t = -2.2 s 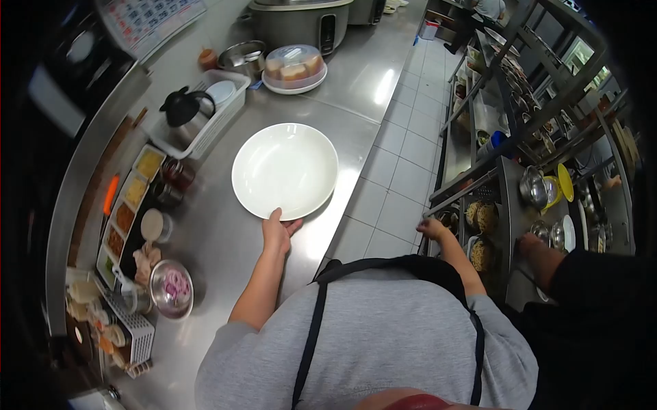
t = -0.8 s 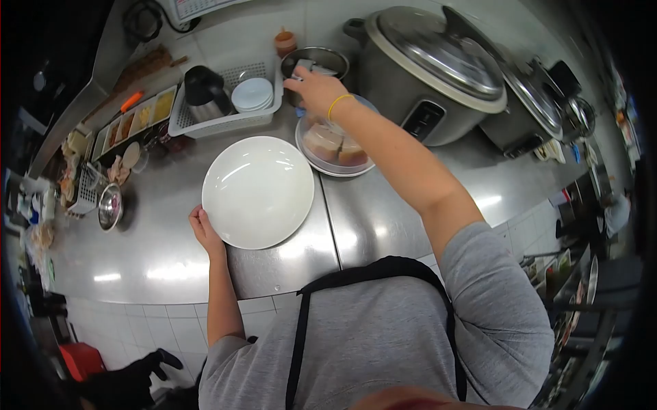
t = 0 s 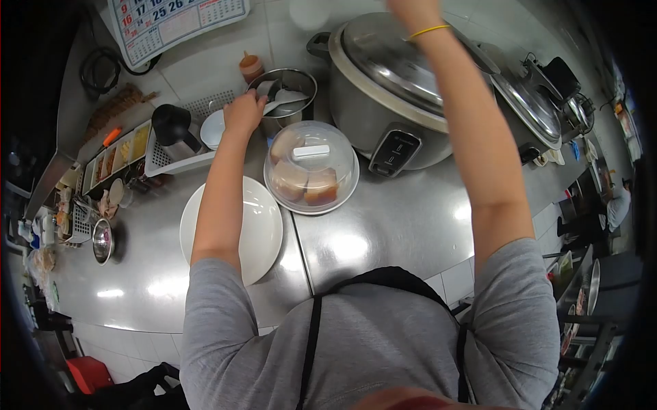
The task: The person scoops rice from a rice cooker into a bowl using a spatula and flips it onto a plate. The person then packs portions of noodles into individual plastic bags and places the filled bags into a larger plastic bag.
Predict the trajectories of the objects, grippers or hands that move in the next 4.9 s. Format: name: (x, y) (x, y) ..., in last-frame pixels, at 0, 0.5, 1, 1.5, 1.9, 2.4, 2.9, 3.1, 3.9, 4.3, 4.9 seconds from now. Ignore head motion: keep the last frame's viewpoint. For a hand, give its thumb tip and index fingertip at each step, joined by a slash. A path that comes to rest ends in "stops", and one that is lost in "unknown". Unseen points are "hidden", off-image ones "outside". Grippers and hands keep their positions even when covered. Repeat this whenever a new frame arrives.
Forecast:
white plastic rice spatula: (451, 57) (533, 60) (523, 47) outside (484, 20) (530, 44) (519, 46) (526, 44) (449, 74) (474, 86) (455, 57)
small metal bowl: (267, 92) (274, 82) (267, 80) (264, 74) (271, 77) (275, 68) (278, 66) (275, 51) (368, 19) (365, 18) (369, 22)
steel rice cooker lid with black handle: (411, 56) (411, 56) (411, 56) (422, 64) (471, 46) (525, 75) (522, 78) (530, 82) stops
left hand: (264, 105)/(255, 99) (267, 75)/(267, 62) (249, 92)/(248, 95) (247, 90)/(244, 93) (251, 77)/(249, 67) (252, 70)/(255, 57) (255, 65)/(260, 53) (251, 58)/(246, 46) (361, 31)/(349, 34) stops
right hand: outside (542, 69)/(530, 61) (512, 49)/(503, 55) (462, 48)/(461, 36) (511, 38)/(516, 35) (539, 62)/(543, 55) (532, 57)/(537, 56) (528, 54)/(532, 53) (453, 73)/(450, 71) (484, 87)/(484, 93) (462, 54)/(460, 51)

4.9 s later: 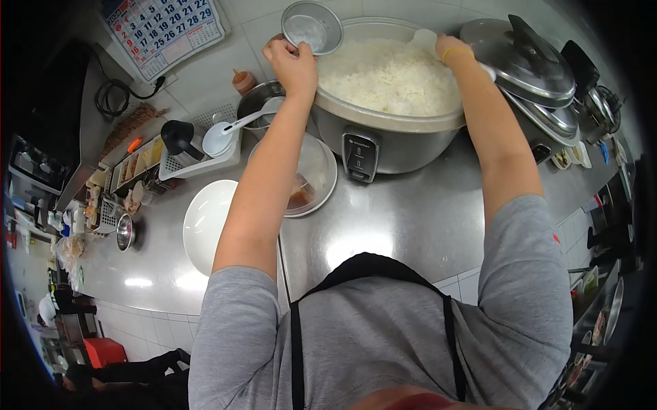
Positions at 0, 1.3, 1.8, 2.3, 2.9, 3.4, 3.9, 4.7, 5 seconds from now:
white plastic rice spatula: (435, 46) (398, 63) (448, 51) (420, 68) (415, 59) (398, 54) (412, 96) (393, 52) (420, 56)
small metal bowl: (312, 29) (315, 32) (329, 28) (331, 29) (342, 48) (344, 42) (348, 46) (364, 50) (359, 49)
left hand: (304, 44)/(293, 50) (306, 48)/(295, 53) (325, 44)/(312, 50) (328, 46)/(315, 51) (323, 37)/(314, 40) (326, 35)/(320, 41) (323, 31)/(318, 39) (350, 31)/(343, 35) (338, 31)/(333, 34)
right hand: (442, 41)/(442, 40) (397, 63)/(407, 56) (457, 44)/(447, 33) (424, 73)/(415, 55) (425, 61)/(423, 62) (408, 62)/(391, 49) (412, 93)/(397, 84) (407, 57)/(389, 34) (437, 59)/(428, 46)

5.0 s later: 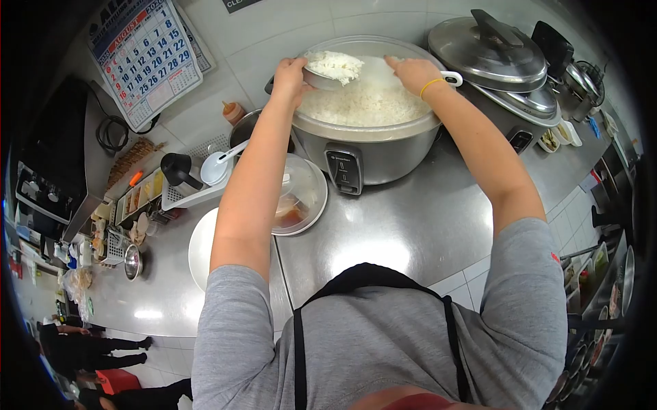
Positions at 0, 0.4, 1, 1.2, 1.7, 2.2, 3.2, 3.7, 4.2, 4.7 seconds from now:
white plastic rice spatula: (388, 68) (376, 102) (388, 58) (353, 52) (353, 59) (353, 60) (347, 46) (372, 37) (347, 46) (411, 67)
small metal bowl: (328, 71) (322, 69) (323, 77) (336, 74) (332, 75) (335, 78) (334, 68) (331, 56) (327, 57) (293, 203)
left hand: (307, 57)/(304, 60) (296, 59)/(296, 62) (299, 62)/(295, 65) (315, 58)/(310, 62) (309, 60)/(308, 65) (308, 63)/(309, 66) (303, 58)/(310, 59) (306, 56)/(304, 62) (308, 56)/(303, 66) (256, 214)/(258, 211)
right hand: (404, 68)/(394, 56) (390, 106)/(380, 94) (398, 64)/(394, 64) (373, 70)/(367, 51) (374, 66)/(355, 50) (383, 77)/(362, 65) (380, 62)/(360, 47) (382, 56)/(376, 40) (368, 63)/(359, 37) (431, 107)/(416, 62)

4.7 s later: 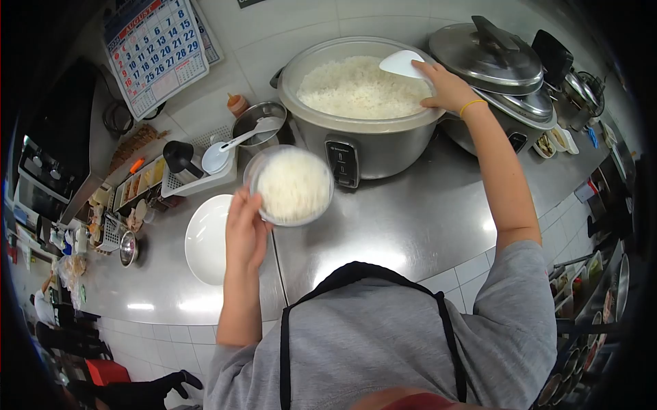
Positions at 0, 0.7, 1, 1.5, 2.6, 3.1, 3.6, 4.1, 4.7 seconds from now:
white plastic rice spatula: (411, 67) (369, 97) (406, 18) (484, 21) (419, 62) (313, 223) (313, 247) (310, 249) (335, 245)
small metal bowl: (293, 187) (307, 245) (306, 245) (306, 245) (306, 245) (309, 247) (313, 252) (313, 251) (324, 247)
steel rice cooker lid with black handle: (486, 58) (486, 58) (486, 58) (477, 58) (329, 124) stops
left hand: (257, 194)/(259, 192) (288, 257)/(287, 260) (273, 264)/(269, 263) (258, 282)/(253, 280) (269, 279)/(264, 276) (291, 264)/(286, 257) (296, 267)/(291, 260) (296, 267)/(292, 260) (314, 265)/(314, 268)
right hand: (428, 105)/(415, 62) (418, 107)/(362, 86) (433, 36)/(422, 4) (499, 41)/(499, 26) (371, 26)/(388, 25) (332, 234)/(327, 216) (334, 252)/(321, 238) (332, 254)/(317, 243) (355, 259)/(346, 243)

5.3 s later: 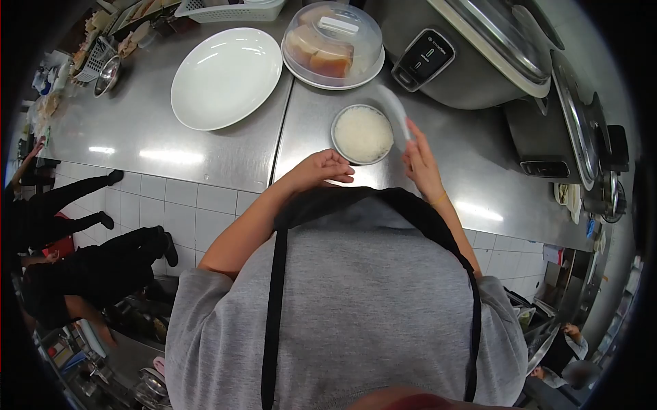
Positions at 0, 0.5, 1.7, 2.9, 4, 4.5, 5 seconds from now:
white plastic rice spatula: (396, 115) (374, 139) (386, 126) (374, 144) outside stops
small metal bowl: (362, 134) (361, 136) (360, 135) (218, 91) stops
left hand: (344, 161)/(342, 161) (336, 140)/(333, 144) (335, 140)/(332, 141) (224, 66)/(211, 56) (136, 219)/(122, 227) (265, 295)/(265, 296) (227, 292)/(229, 293)
right hand: (402, 146)/(401, 125) (385, 166)/(384, 144) (398, 148)/(391, 123) (387, 160)/(380, 136) outside (197, 193)/(186, 186) (139, 195)/(129, 189)

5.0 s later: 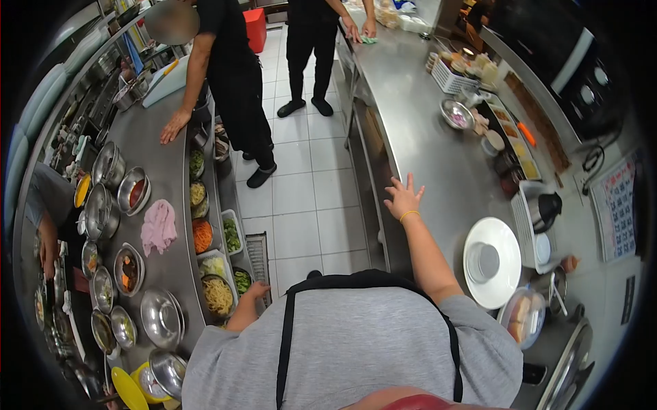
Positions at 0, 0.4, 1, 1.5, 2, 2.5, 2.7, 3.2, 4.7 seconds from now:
small light green cloth: (369, 40) (369, 40) (369, 40) (369, 40) (379, 46) (316, 40) (312, 37) (353, 16) outside
left hand: (272, 287)/(269, 287) (251, 251)/(249, 254) (270, 157)/(268, 160) (260, 158)/(259, 162) (281, 79)/(279, 82) (314, 22)/(315, 23) (311, 24)/(312, 24) (302, 7)/(303, 9) outside
right hand: (388, 204)/(388, 188) (382, 143)/(389, 127) (371, 73)/(377, 66) (365, 46)/(372, 39) (367, 34)/(376, 28) (321, 19)/(318, 18) (319, 20)/(317, 19) (351, 9)/(351, 9) outside

